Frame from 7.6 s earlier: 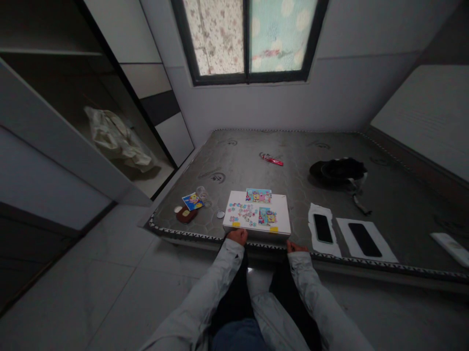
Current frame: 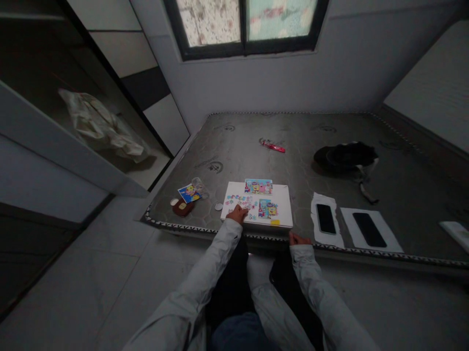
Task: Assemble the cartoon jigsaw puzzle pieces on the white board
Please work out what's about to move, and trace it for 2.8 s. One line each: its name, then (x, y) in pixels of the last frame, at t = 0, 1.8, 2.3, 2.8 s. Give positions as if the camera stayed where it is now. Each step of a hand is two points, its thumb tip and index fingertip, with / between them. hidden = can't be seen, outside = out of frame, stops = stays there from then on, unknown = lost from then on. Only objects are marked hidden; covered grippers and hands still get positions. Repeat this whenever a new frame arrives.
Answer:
small cartoon jigsaw piece: hidden (262, 215) (271, 221) (275, 216)
left hand: (246, 215)/(248, 212) (261, 215)/(259, 214) (271, 215)/(267, 212) (264, 231)/(271, 218)
right hand: (289, 233)/(291, 244) (280, 230)/(282, 239) (272, 216)/(273, 220) (274, 215)/(276, 218)

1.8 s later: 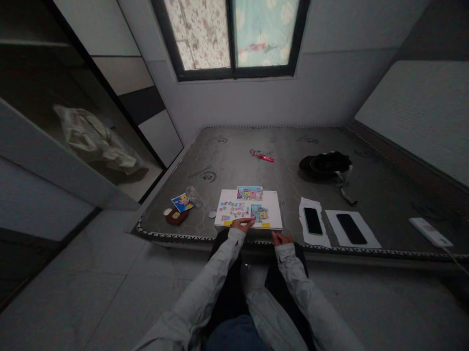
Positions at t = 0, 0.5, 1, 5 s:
small cartoon jigsaw piece: (254, 219) (263, 225) (267, 220) (269, 224)
left hand: (253, 219)/(251, 218) (262, 219)/(258, 216) (256, 235)/(263, 223) (265, 222)/(264, 216)
right hand: (271, 233)/(274, 242) (263, 220)/(265, 225) (266, 219)/(268, 223) (266, 221)/(269, 225)

